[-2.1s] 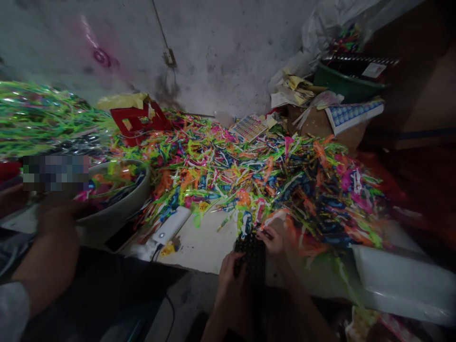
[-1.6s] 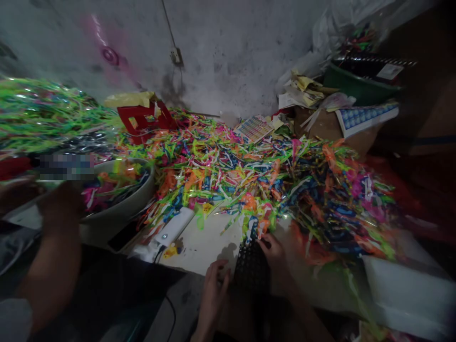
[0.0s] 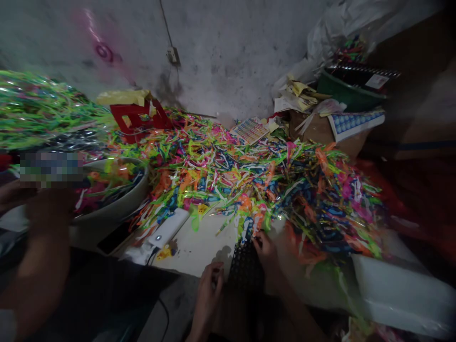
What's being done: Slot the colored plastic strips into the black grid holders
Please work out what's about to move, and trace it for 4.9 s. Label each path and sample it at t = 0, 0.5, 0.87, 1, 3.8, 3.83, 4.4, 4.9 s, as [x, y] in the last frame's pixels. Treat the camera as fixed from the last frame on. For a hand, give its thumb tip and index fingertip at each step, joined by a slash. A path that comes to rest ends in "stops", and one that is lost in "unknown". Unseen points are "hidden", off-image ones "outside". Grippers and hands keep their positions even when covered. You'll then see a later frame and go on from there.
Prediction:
left hand: [221, 270]/[221, 265] [223, 195]/[222, 191] [215, 190]/[215, 188] [209, 189]/[213, 185] unknown

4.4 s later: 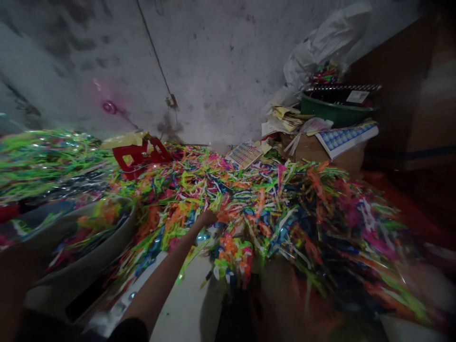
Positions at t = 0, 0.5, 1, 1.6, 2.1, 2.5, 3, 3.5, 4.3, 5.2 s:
bunch of colored plastic toy glasses: hidden [202, 228] [193, 241] outside outside [166, 302] [216, 254] [208, 265] [176, 308] outside
right hand: [252, 296]/[247, 298] [250, 298]/[248, 300] [251, 298]/[249, 298] outside/[189, 339] outside outside outside outside outside outside

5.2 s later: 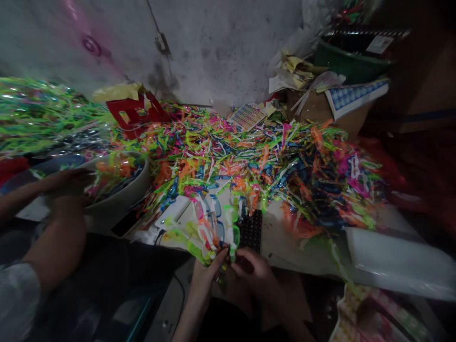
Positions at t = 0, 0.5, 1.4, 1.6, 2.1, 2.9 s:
bunch of colored plastic toy glasses: [202, 234] [193, 235] [197, 234] [199, 233] [210, 233] [204, 217]
green plastic toy glasses: [233, 231] [261, 219] [251, 204] [249, 203] hidden hidden
blue plastic toy glasses: [217, 219] [204, 225] [211, 225] [213, 225] [237, 221] [261, 213]
right hand: [233, 263]/[232, 257] [249, 224]/[250, 225] [246, 223]/[245, 220] [241, 234]/[239, 229] [231, 263]/[231, 250] [253, 221]/[254, 223]

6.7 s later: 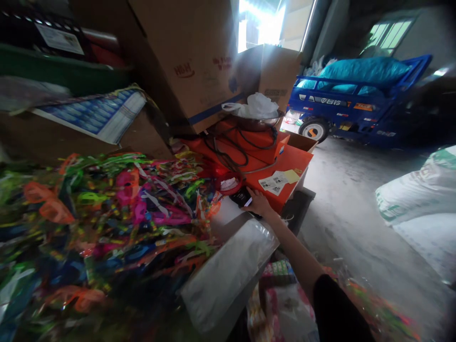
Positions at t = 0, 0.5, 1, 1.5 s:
right hand: [242, 210]/[247, 187] [198, 291]/[193, 271] unknown

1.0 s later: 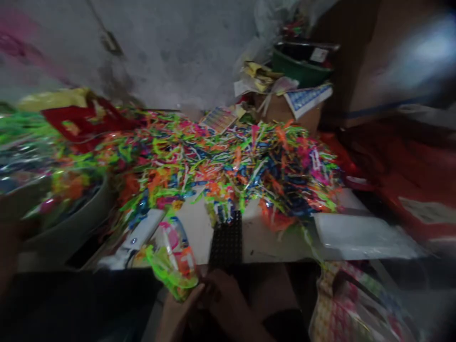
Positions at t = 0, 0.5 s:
bunch of colored plastic toy glasses: [173, 264] [177, 273]
yellow-green plastic toy glasses: [175, 278] [244, 238]
pink and white plastic toy glasses: [171, 239] [180, 255]
left hand: [202, 284]/[194, 278] [195, 286]/[199, 291]
right hand: [196, 301]/[191, 287] [225, 233]/[223, 233]

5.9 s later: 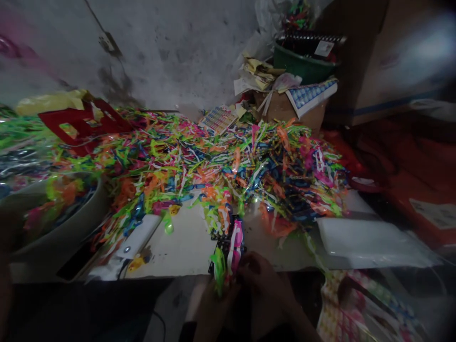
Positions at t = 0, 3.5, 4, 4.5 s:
bunch of colored plastic toy glasses: [224, 260] [182, 284] [178, 279] [166, 281]
pink and white plastic toy glasses: [236, 244] [231, 198] [223, 205] [222, 201]
left hand: [240, 283]/[233, 283] [196, 290]/[196, 291] [189, 285]/[193, 284] [170, 279]/[188, 287]
right hand: [238, 271]/[238, 268] [222, 212]/[226, 213] [217, 217]/[222, 218] [215, 215]/[218, 213]

